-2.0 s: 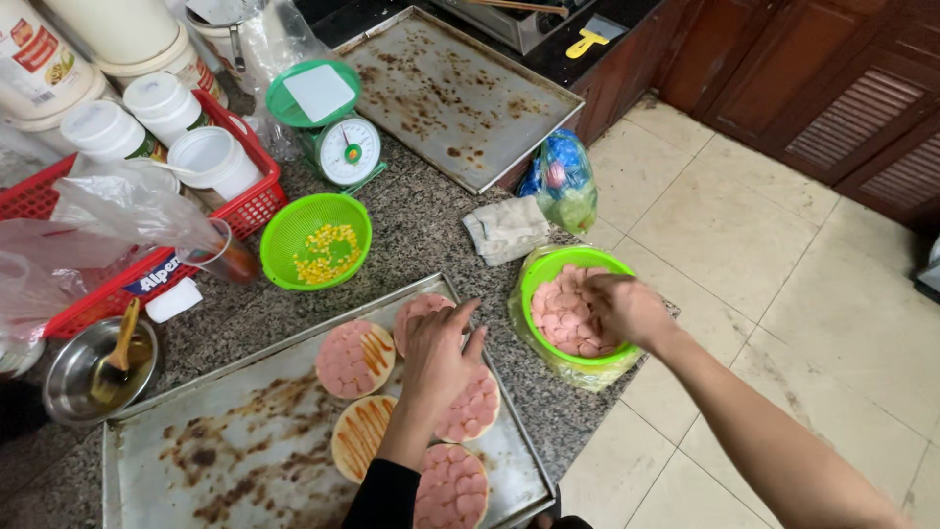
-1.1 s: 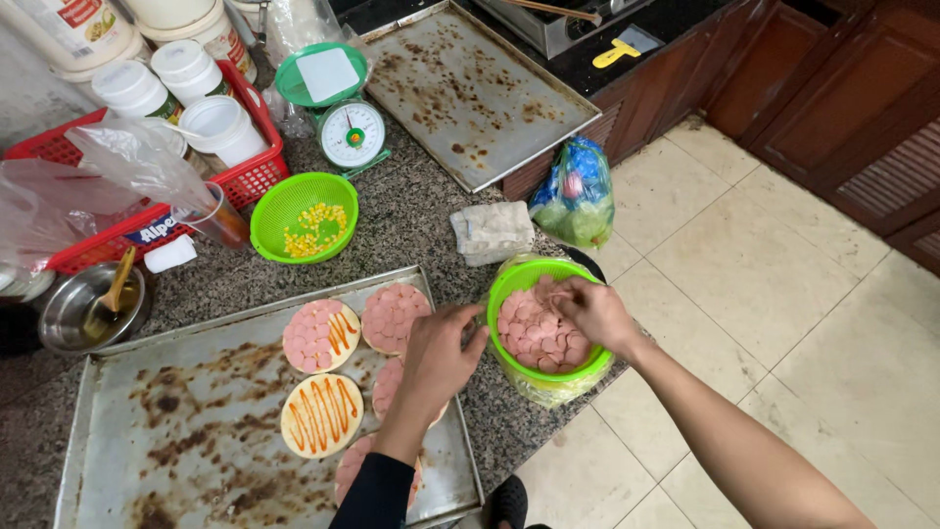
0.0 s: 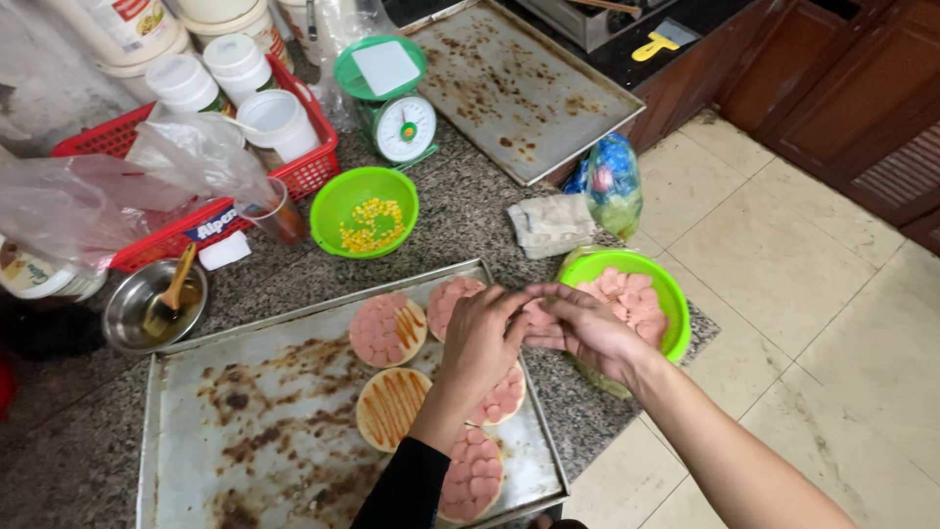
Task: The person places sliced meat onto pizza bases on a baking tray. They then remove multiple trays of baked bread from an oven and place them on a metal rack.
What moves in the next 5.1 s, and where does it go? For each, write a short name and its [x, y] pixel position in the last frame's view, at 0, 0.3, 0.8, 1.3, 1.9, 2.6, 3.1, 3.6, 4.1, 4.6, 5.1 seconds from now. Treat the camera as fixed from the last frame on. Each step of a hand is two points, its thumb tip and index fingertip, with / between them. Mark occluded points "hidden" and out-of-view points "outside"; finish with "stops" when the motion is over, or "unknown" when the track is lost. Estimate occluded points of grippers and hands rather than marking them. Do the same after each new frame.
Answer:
handful of pink meat slices: [540, 314] [493, 323] [476, 325] [489, 327] [481, 328] [468, 326] [487, 331] [482, 335] [456, 344] [483, 341] [475, 344]
left hand: [529, 316]/[528, 299] [481, 329]/[478, 322] [420, 314]/[415, 312] [421, 321]/[416, 324] [416, 316]/[414, 322] [419, 312]/[413, 315] [424, 331]/[423, 328] [426, 331]/[416, 331] [436, 334]/[429, 332] [425, 345]/[420, 349] [422, 338]/[413, 342]
right hand: [545, 302]/[527, 293] [503, 320]/[487, 304] [480, 319]/[464, 309] [491, 328]/[482, 318] [484, 330]/[478, 319] [473, 313]/[465, 315] [491, 317]/[483, 318] [486, 320]/[478, 321] [458, 339]/[454, 334] [479, 337]/[479, 326] [478, 334]/[472, 336]

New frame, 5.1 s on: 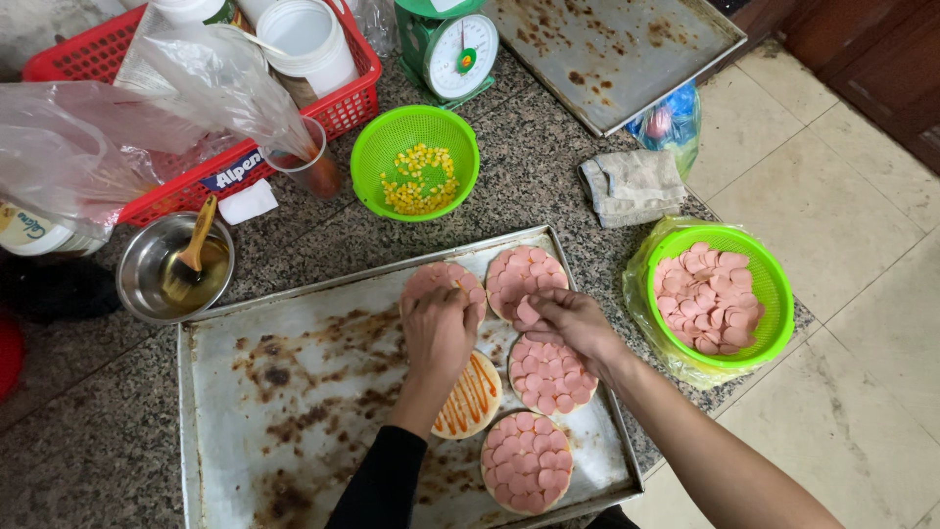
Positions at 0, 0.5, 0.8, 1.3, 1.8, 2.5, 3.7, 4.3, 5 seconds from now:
handful of pink meat slices: [529, 310] [503, 309] [496, 306] [521, 297] [526, 307] [501, 315] [472, 315] hidden hidden
left hand: [475, 304]/[464, 308] [493, 311]/[488, 307] [483, 309]/[476, 308] [447, 310]/[442, 309] [466, 328]/[455, 329] [448, 299]/[441, 298] [474, 312]/[466, 306] [460, 302]/[450, 306] [550, 245]/[565, 245]
right hand: [534, 300]/[524, 300] [514, 303]/[504, 297] [510, 301]/[501, 295] [530, 289]/[517, 288] [537, 298]/[522, 298] [511, 310]/[499, 297] [503, 310]/[493, 301] [541, 300]/[527, 300] [790, 290]/[739, 286]

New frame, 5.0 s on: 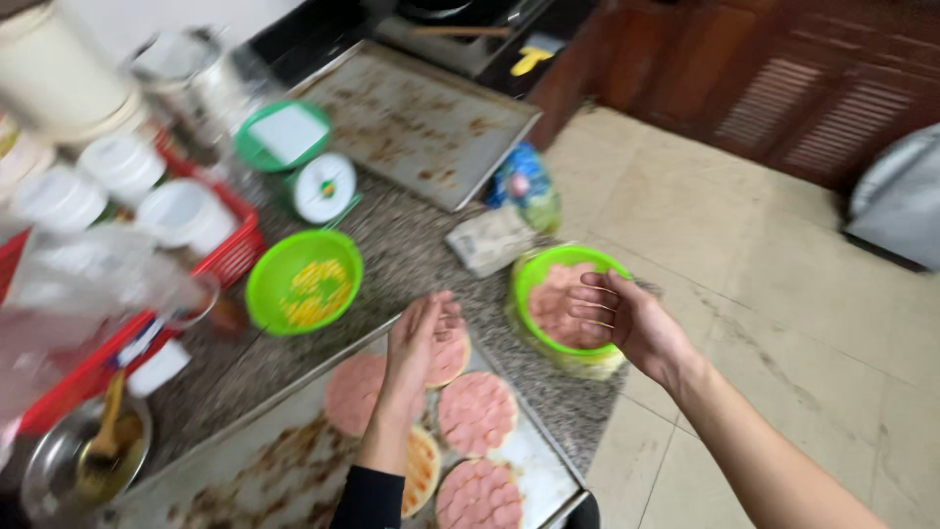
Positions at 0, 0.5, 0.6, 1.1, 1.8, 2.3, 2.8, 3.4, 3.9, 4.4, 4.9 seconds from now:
folded grey-white cloth: [491, 240] [491, 240] [491, 240] [491, 240] [454, 258] [659, 178] outside outside hidden hidden hidden
left hand: [435, 303]/[449, 299] [555, 307]/[555, 300] [560, 315]/[558, 307] [602, 272]/[591, 290] [505, 260]/[462, 236] [633, 174]/[634, 164] outside outside unknown
right hand: [614, 270]/[583, 281] [803, 300]/[780, 301] [822, 307]/[803, 309] [879, 276]/[857, 278] [703, 200]/[685, 207] [851, 212]/[825, 215] outside unknown

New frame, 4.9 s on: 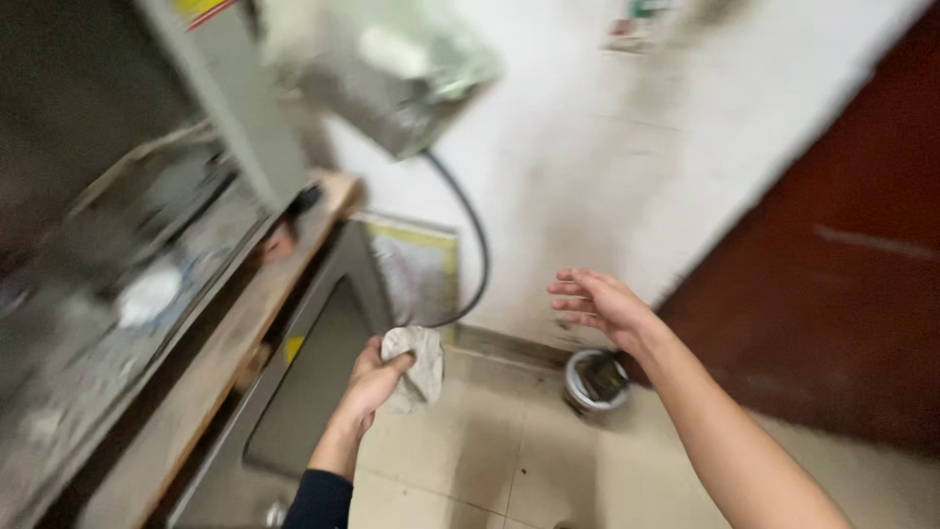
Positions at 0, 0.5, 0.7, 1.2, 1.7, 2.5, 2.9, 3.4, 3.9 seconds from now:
folded grey-white cloth: [413, 366] outside outside outside outside stops
steel oven door with glass window: [304, 389] [304, 389] [304, 389] [304, 389] [304, 389] [304, 389] [319, 378] stops
left hand: [410, 356]/[402, 342] outside outside outside outside outside outside outside outside
right hand: [576, 271]/[559, 278] [421, 410]/[411, 411] [391, 463]/[384, 465] [370, 510]/[365, 509] outside outside [291, 515]/[292, 489] [314, 484]/[286, 483] [322, 483]/[296, 481]

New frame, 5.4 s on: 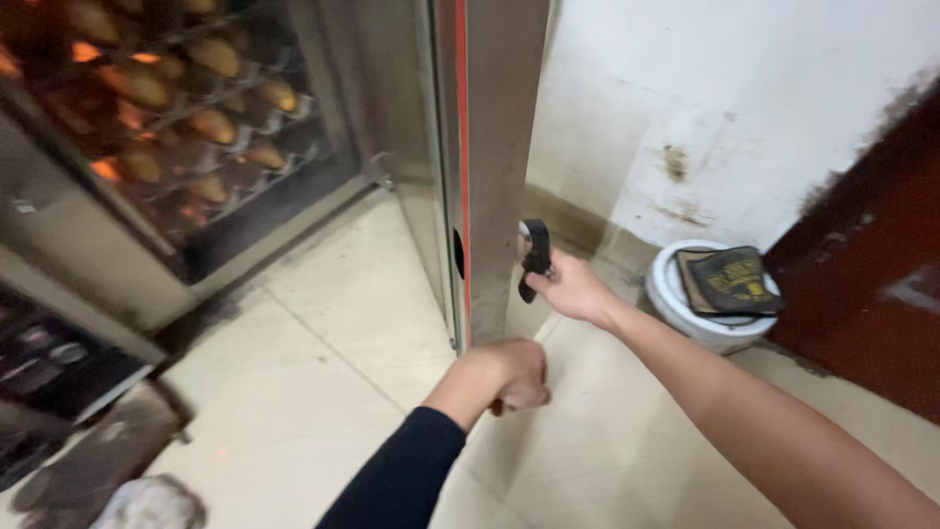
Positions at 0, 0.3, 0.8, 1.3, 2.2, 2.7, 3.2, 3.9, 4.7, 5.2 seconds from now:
folded grey-white cloth: [151, 507] [151, 507] [151, 507] [151, 507] [151, 507] [151, 507] [151, 507] [199, 481] [194, 295] [239, 10]
steel oven door with glass window: [433, 162] [488, 157] [505, 149] [512, 138] [467, 143] stops
small white lidded bucket: [705, 298] [707, 298] [700, 309] [627, 315] [626, 302] [626, 302] hidden hidden hidden hidden
black and brown pot holder with yellow print: [728, 282] [728, 282] [728, 282] [728, 282] [652, 274] [384, 257] outside outside outside hidden
left hand: [540, 398]/[518, 404] [677, 353]/[660, 346] [679, 343]/[663, 357] [580, 349]/[576, 361] [616, 302]/[623, 266] [361, 263]/[359, 255] outside outside outside outside
right hand: [528, 279]/[528, 259] [592, 241]/[587, 223] [649, 200]/[658, 197] [678, 179]/[673, 192] [693, 258]/[684, 274] [392, 252]/[400, 212] [190, 446]/[213, 425] [182, 472]/[189, 446] [177, 250]/[157, 281] outside

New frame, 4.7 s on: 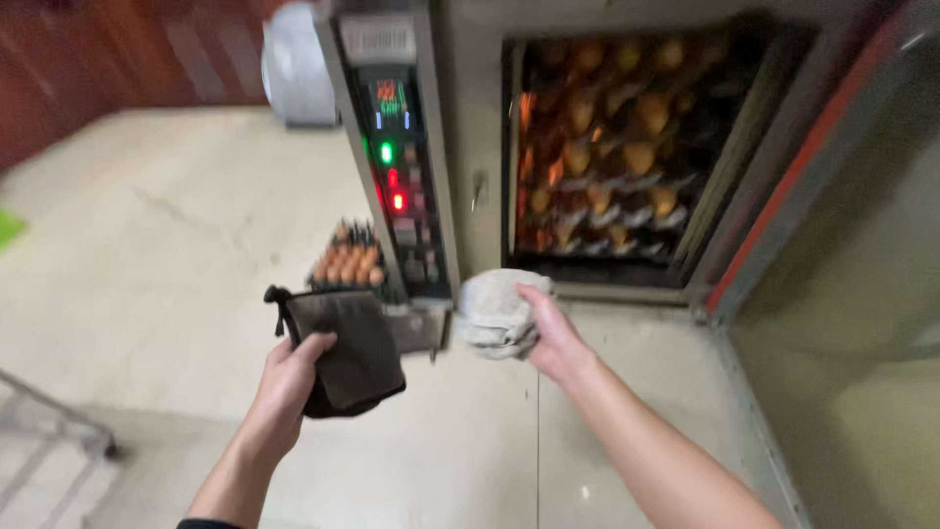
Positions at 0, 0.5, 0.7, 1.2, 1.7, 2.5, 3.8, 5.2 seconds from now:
folded grey-white cloth: [502, 312] [661, 214] [682, 165] [641, 119] [633, 103] [666, 210] [867, 199] [822, 258]
black and brown pot holder with yellow print: [345, 353] [256, 292] [262, 261] [416, 241] [424, 265] [578, 202] [548, 240] [467, 322]
ridged metal tray of bread rolls: [624, 66] [624, 66] [624, 66] [624, 66] [630, 78] [652, 113] [636, 153] [609, 223]
left hand: [325, 335]/[336, 335] [246, 264]/[269, 260] [248, 239]/[265, 240] [395, 229]/[401, 236] [397, 261]/[398, 255] [572, 188]/[566, 188] [550, 238]/[557, 235] [468, 312]/[470, 302]
right hand: [516, 283]/[495, 287] [716, 174]/[665, 163] [731, 137]/[690, 120] [674, 103]/[655, 89] [669, 97]/[650, 70] [700, 207]/[681, 187] [899, 162]/[845, 177] [806, 205]/[756, 224]

